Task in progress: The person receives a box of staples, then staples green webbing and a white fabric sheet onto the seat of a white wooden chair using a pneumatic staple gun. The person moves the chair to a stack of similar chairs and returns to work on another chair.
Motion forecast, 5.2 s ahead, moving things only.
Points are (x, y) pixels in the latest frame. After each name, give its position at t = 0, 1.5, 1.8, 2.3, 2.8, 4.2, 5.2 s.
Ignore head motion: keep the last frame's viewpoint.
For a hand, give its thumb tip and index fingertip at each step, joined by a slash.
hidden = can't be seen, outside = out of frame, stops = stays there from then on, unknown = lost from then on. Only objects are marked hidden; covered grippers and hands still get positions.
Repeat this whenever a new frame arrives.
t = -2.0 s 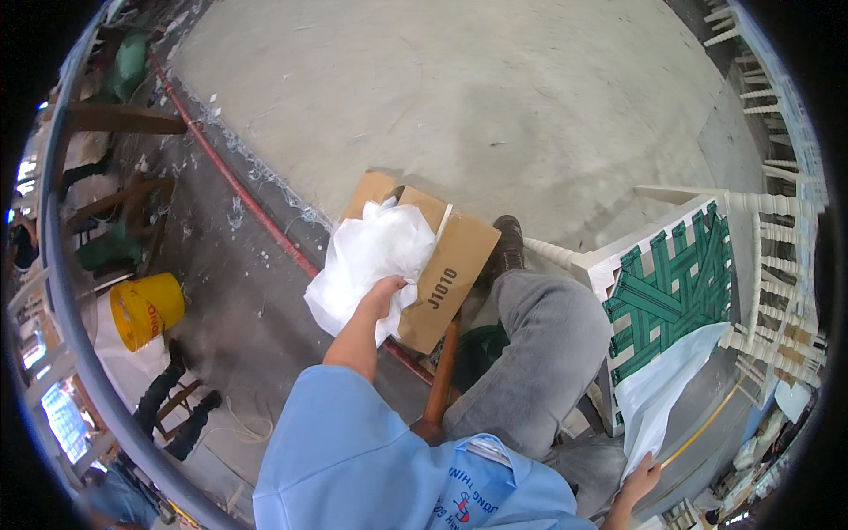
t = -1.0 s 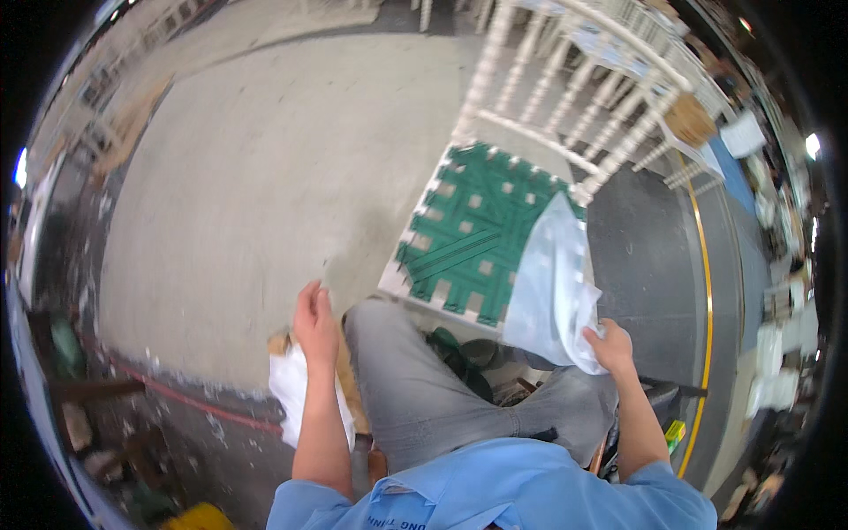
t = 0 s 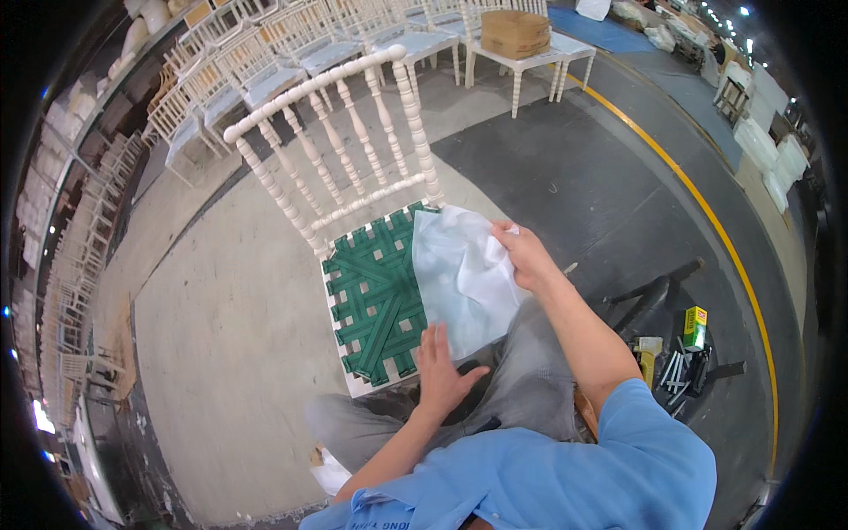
white fabric sheet: (464, 276) (403, 284) (409, 292) (405, 300) (405, 294) (414, 288) (411, 287)
yellow pneumatic staple gun: (647, 360) (647, 360) (647, 360) (647, 360) (647, 360) (647, 360) (587, 250)
left hand: (479, 366)/(437, 322) (391, 371)/(382, 343) (392, 343)/(378, 317) (340, 329)/(325, 328) (332, 324)/(312, 324) (489, 297)/(480, 273) (501, 300)/(486, 273)
right hand: (490, 228)/(482, 227) (463, 266)/(471, 244) (474, 269)/(478, 249) (481, 272)/(481, 280) (475, 274)/(470, 276) (663, 362)/(669, 363) (587, 272)/(581, 245)

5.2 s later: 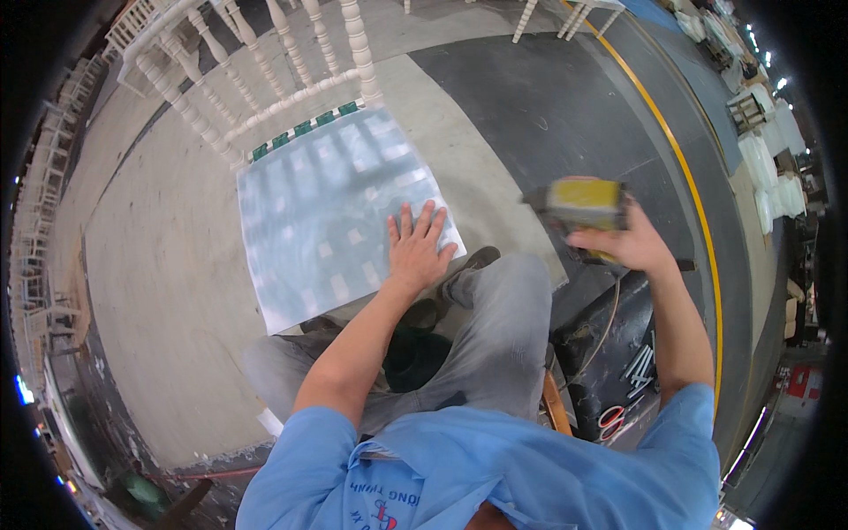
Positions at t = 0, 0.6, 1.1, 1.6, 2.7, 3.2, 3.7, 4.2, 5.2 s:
yellow pneumatic staple gun: (583, 215) (490, 240) (494, 208) (463, 188) (441, 134) (429, 118) (413, 107) (404, 86) (478, 121)
coiled air hose: (607, 331) (596, 322) (599, 311) (588, 287) hidden hidden hidden hidden hidden
left hand: (455, 244)/(443, 207) (457, 246)/(446, 208) (439, 212)/(436, 185) (437, 210)/(431, 182) (405, 157)/(401, 133) (397, 148)/(393, 127) (393, 141)/(390, 121) (390, 131)/(389, 113) (277, 216)/(254, 207)
right hand: (577, 244)/(576, 204) (501, 260)/(474, 232) (502, 232)/(474, 199) (476, 208)/(449, 184) (453, 152)/(423, 132) (439, 137)/(411, 118) (425, 123)/(407, 107) (408, 105)/(407, 93) (465, 139)/(471, 125)

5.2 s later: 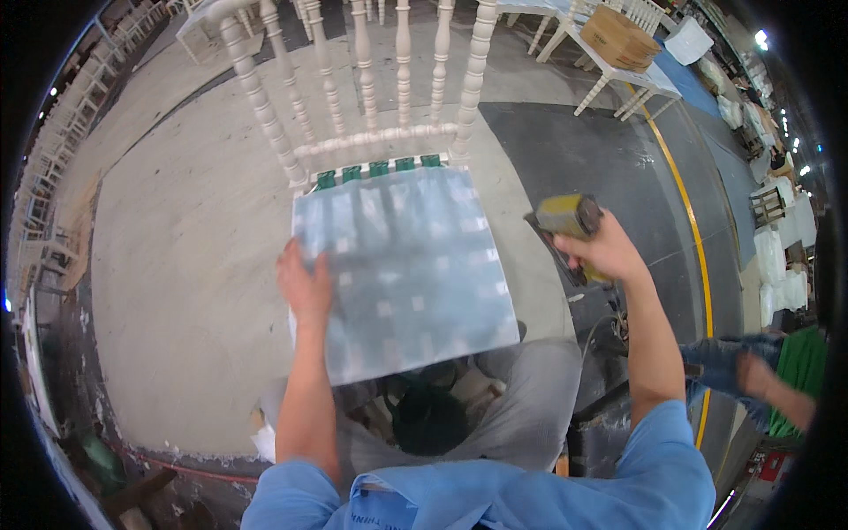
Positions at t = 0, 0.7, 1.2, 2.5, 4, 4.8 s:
white fabric sheet: (400, 270) (412, 256) (441, 266) (450, 247) (445, 249) (433, 255)
yellow pneumatic staple gun: (570, 228) (612, 370) (629, 340) (596, 246) (541, 295) (508, 342)
left hand: (327, 256)/(302, 239) (331, 311)/(336, 313) (386, 331)/(384, 330) (436, 364)/(430, 362) (437, 366)/(420, 362) (440, 363)/(423, 359)
right hand: (553, 242)/(556, 225) (596, 386)/(603, 353) (619, 350)/(622, 330) (580, 250)/(582, 243) (529, 312)/(535, 298) (491, 363)/(499, 346)

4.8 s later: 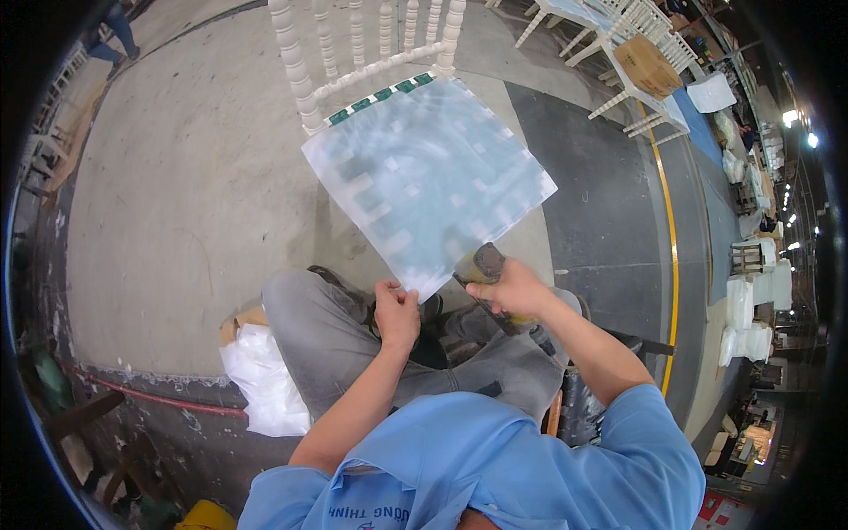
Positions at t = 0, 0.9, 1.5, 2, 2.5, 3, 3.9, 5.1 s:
white wooden chair with green webbing: (395, 132) (395, 132) (395, 132) (395, 132) (395, 132) (395, 132) (373, 112) (369, 131)
white fabric sheet: (429, 183) (422, 176) (404, 171) (404, 171) (404, 171) (404, 171) (391, 164) (385, 169)
yellow pneumatic staple gun: (488, 274) (647, 406) (631, 413) (700, 467) (733, 481) (692, 456) (608, 404) (605, 409)
coiled air hose: hidden (605, 385) (588, 376) (622, 424) (609, 468) (549, 472) (530, 388) (513, 400)
left hand: (412, 290)/(395, 283) (375, 282)/(364, 273) (325, 241)/(298, 233) (457, 285)/(463, 257) (543, 439)/(545, 441) (538, 427)/(558, 416) (311, 187)/(294, 200) (319, 183)/(335, 189)
right hand: (468, 290)/(476, 279) (664, 386)/(652, 385) (663, 414)/(643, 406) (730, 476)/(718, 456) unknown

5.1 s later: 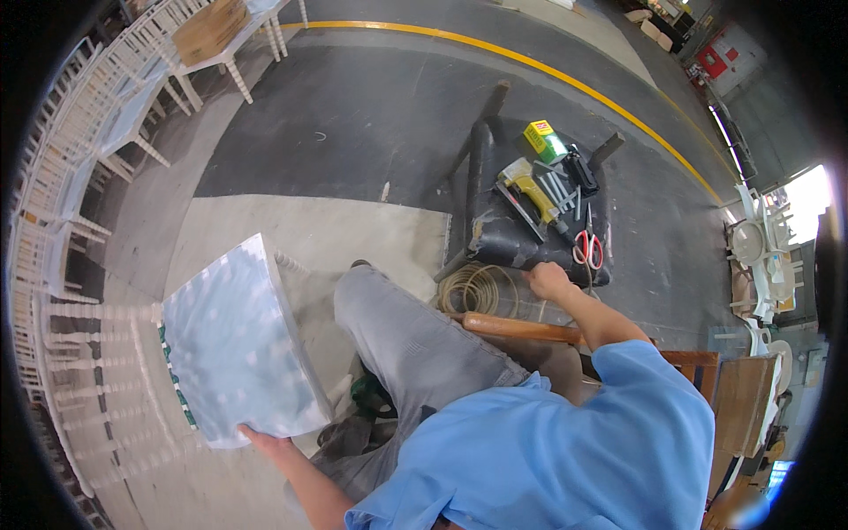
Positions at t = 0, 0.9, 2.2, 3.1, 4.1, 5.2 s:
white wooden chair with green webbing: (199, 364) (196, 372) (223, 440) stops
white fabric sheet: (238, 347) (247, 345) (240, 382) (234, 387) stops
yellow pneumatic staple gun: (530, 193) (530, 193) (530, 193) (530, 193) (530, 193) (534, 171)
left hand: (232, 421)/(243, 403) (238, 418)/(242, 406) (292, 443)/(296, 439) (307, 350)/(302, 348) (312, 352)/(310, 352) (328, 367)/(308, 347)
right hand: (521, 273)/(534, 280) (286, 326)/(306, 297) (315, 339)/(320, 336) (315, 341)/(315, 335) (320, 336)/(316, 339) (535, 180)/(539, 169)

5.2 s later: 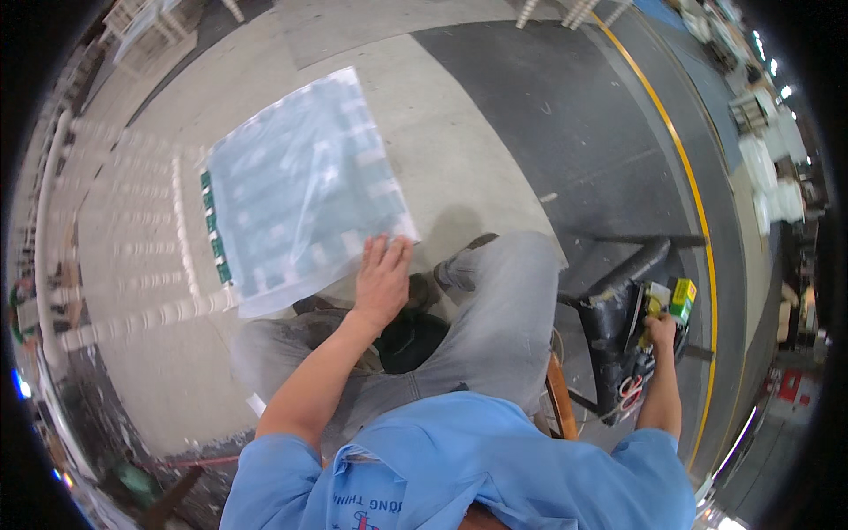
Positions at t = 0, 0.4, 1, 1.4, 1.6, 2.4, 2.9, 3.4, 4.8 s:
white wooden chair with green webbing: (241, 215) (241, 215) (241, 215) (241, 215) (235, 225) (305, 167) stops
white fabric sheet: (307, 193) (303, 199) (298, 200) (300, 193) (298, 195) (362, 193) (354, 200) (356, 197) (348, 199)
yellow pneumatic staple gun: (652, 313) (579, 213) (423, 229) (432, 226) (424, 228) (482, 225) (480, 239) (502, 257) (330, 291)
left hand: (405, 269)/(411, 239) (406, 274)/(411, 242) (413, 273)/(417, 240) (385, 269)/(367, 250) (272, 268)/(292, 281) (266, 212)/(281, 218) (316, 259)/(318, 284) (315, 258)/(322, 265) (325, 257)/(329, 266)
right hand: (646, 318)/(654, 315) (577, 234)/(575, 206) (456, 245)/(424, 218) (458, 245)/(431, 215) (454, 247)/(428, 217) (507, 251)/(500, 194) (502, 264)/(492, 208) (516, 277)/(506, 220) (376, 282)/(337, 275)

